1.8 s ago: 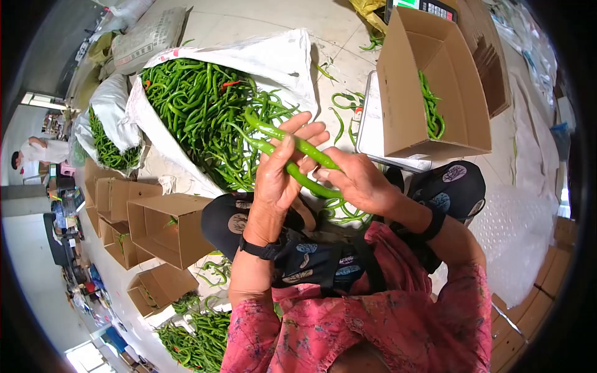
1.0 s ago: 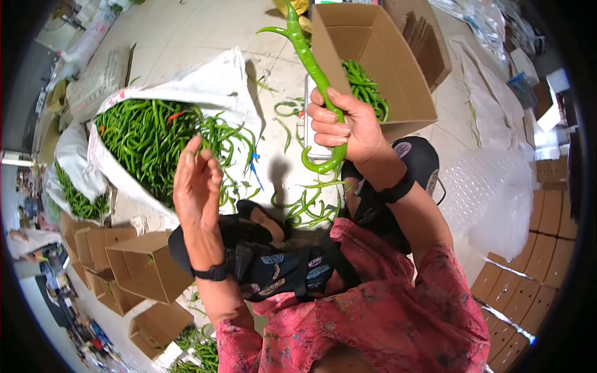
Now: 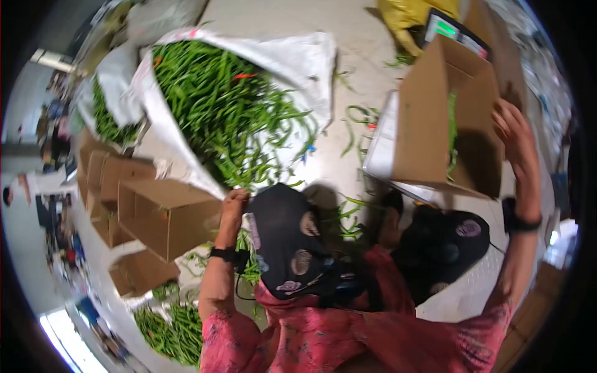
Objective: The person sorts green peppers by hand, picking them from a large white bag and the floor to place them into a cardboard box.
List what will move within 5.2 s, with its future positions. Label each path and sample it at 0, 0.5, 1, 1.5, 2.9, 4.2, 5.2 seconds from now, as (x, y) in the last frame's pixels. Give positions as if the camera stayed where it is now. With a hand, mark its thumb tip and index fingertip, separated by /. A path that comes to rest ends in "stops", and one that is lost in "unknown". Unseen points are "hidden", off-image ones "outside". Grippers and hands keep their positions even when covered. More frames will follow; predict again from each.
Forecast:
bunch of green peppers: hidden hidden (263, 101) (269, 113) (266, 122) (305, 162) (320, 155)
left hand: (244, 193)/(244, 191) (242, 157)/(242, 154) (272, 113)/(278, 91) (273, 128)/(262, 117) (266, 125)/(274, 120) (321, 191)/(324, 155) (334, 180)/(331, 162)
right hand: (508, 108)/(499, 100) (361, 179)/(351, 177) (347, 166)/(342, 170) (350, 171)/(342, 173) (351, 172)/(340, 175) (397, 167)/(382, 157) (326, 206)/(328, 177)

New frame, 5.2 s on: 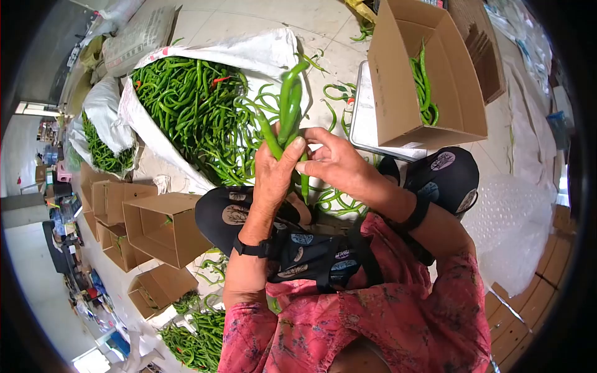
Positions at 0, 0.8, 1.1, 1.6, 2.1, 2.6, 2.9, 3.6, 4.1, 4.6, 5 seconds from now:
bunch of green peppers: (286, 121) (367, 83) (361, 94) (327, 118) (351, 105) (366, 117) (411, 116) (392, 104) (480, 69) (466, 75) (437, 87)
long curved green pepper: hidden (271, 161) (271, 176) (288, 158) (275, 149) (273, 150) (280, 134) (287, 155) (299, 163) (305, 163) (308, 153)
left hand: (301, 139)/(299, 126) (286, 138)/(284, 123) (256, 141)/(275, 124) (286, 132)/(295, 118) (291, 132)/(286, 114) (268, 124)/(273, 115) (286, 129)/(290, 113) (282, 131)/(290, 111) (278, 146)/(281, 105) (285, 135)/(281, 100) (289, 130)/(287, 98)
right hand: (302, 167)/(300, 141) (373, 88)/(359, 85) (365, 109)/(351, 106) (314, 139)/(307, 128) (342, 133)/(338, 125) (367, 137)/(354, 129) (410, 110)/(398, 108) (406, 104)/(381, 97) (484, 71)/(469, 55) (463, 62)/(456, 57) (453, 68)/(452, 66)

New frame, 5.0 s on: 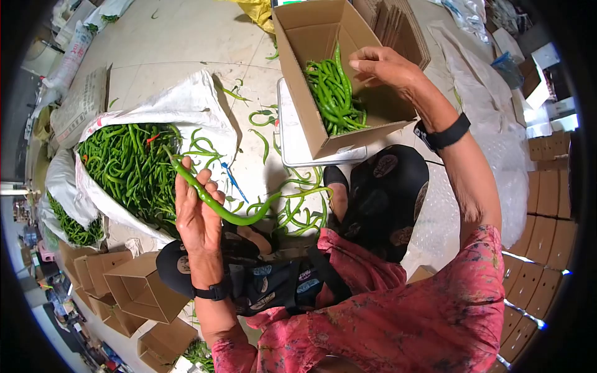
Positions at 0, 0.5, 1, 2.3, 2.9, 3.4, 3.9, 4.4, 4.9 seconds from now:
long curved green pepper: (216, 205) (213, 130) hidden hidden hidden hidden hidden hidden hidden
bunch of green peppers: hidden hidden hidden (179, 217) (189, 220) (199, 207) (144, 216) (95, 207) (114, 204)
long green pepper: hidden hidden hidden hidden hidden hidden (145, 196) (135, 189) (183, 190)
light green pepper: hidden hidden hidden hidden hidden hidden (123, 210) (83, 184) (88, 198)
left hand: (192, 191)/(185, 160) (173, 93)/(199, 66) (193, 234)/(191, 228) (184, 223)/(176, 231) (197, 218)/(194, 233) (195, 200)/(198, 199) (143, 218)/(152, 208) (107, 207)/(102, 195) (139, 225)/(132, 193)
right hand: (349, 63)/(353, 59) (256, 181)/(252, 168) (293, 133)/(300, 119) (230, 191)/(232, 194) (224, 199)/(224, 201) (222, 199)/(225, 201) (217, 198)/(218, 199) (222, 195)/(224, 199) (215, 208)/(209, 198)

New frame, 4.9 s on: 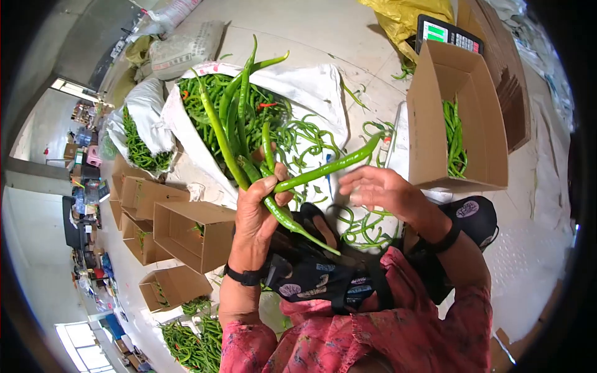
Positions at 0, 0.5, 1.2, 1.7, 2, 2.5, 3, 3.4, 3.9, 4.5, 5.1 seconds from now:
bunch of green peppers: (244, 149) (271, 157) (287, 155) (295, 172) (307, 176) (292, 163) (299, 167) (310, 159) (314, 167) (331, 168) (333, 171)
long green pepper: (331, 168) (384, 147) (449, 139) hidden hidden hidden hidden hidden hidden hidden hidden
slender green pepper: (268, 149) (294, 156) (311, 160) (320, 177) (338, 184) (378, 183) hidden hidden hidden hidden hidden
light green pepper: (218, 131) (248, 147) (251, 149) (260, 155) (284, 151) (268, 146) (275, 151) (316, 139) (318, 142) (349, 153) (357, 160)
left hand: (272, 181)/(269, 147) (303, 181)/(297, 151) (311, 195)/(317, 158) (312, 205)/(327, 170) (321, 201)/(335, 183) (309, 189)/(313, 170) (317, 195)/(324, 168) (336, 194)/(327, 170) (324, 187)/(329, 173) (349, 198)/(342, 178) (351, 206)/(349, 184)
right hand: (354, 196)/(344, 185) (396, 137)/(378, 132) (451, 141)/(427, 124) (425, 169)/(415, 151) (336, 176)/(327, 178) (384, 151)/(377, 154) (359, 219)/(364, 197) (297, 184)/(306, 149) (328, 180)/(323, 177) (336, 176)/(328, 159) (344, 198)/(327, 172)

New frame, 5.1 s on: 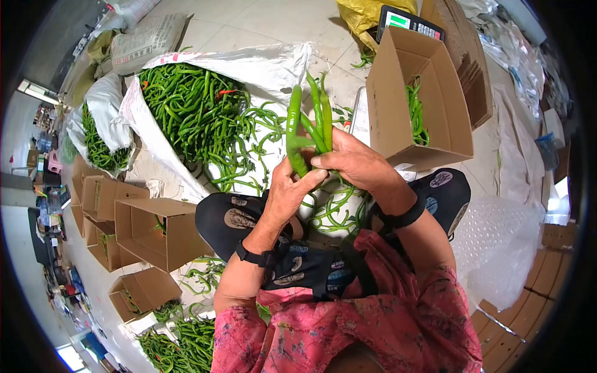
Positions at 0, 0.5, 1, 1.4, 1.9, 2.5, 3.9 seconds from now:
bunch of green peppers: (300, 138) (278, 142) (274, 153) (276, 150) (281, 153) (275, 149) (306, 141)
light green pepper: (326, 121) (309, 146) (339, 163) hidden hidden hidden hidden
left hand: (322, 171)/(318, 152) (298, 151)/(299, 143) (279, 154)/(282, 143) (280, 160)/(288, 144) (278, 158)/(291, 138) (296, 152)/(291, 140) (320, 171)/(312, 148)
right hand: (316, 159)/(296, 137) (306, 168)/(305, 151) (334, 160)/(334, 166) (328, 155)/(321, 150) (303, 137)/(299, 117) (306, 153)/(307, 150) (317, 139)/(307, 129)

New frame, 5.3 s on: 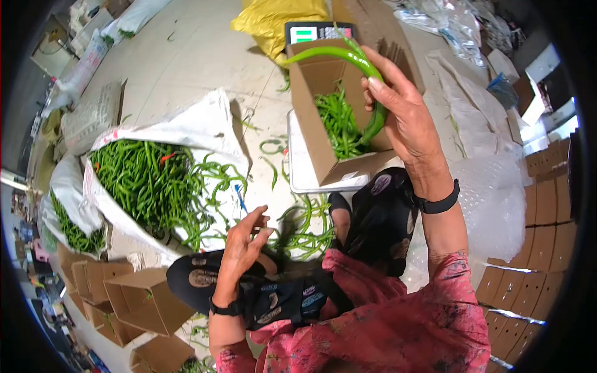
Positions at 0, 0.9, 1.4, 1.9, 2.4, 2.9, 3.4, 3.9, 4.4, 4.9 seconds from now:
bunch of green peppers: hidden hidden hidden (192, 225) (218, 226) (161, 204) (149, 175) (204, 201) (219, 203) (223, 204)
left hand: (269, 231)/(264, 209) (159, 232)/(157, 222) (194, 248)/(188, 246) (202, 234)/(191, 232) (223, 227)/(226, 226) (171, 214)/(176, 204) (163, 189)/(164, 174) (214, 206)/(214, 200) (230, 212)/(235, 203) (247, 218)/(234, 199)
right hand: (373, 82)/(362, 56) (329, 86)/(329, 80) (257, 183)/(252, 178) (255, 182)/(249, 183) (252, 185)/(247, 188) (245, 187)/(243, 191) (229, 183)/(226, 181) (262, 187)/(279, 184) (233, 181)/(228, 182) (244, 215)/(248, 210)

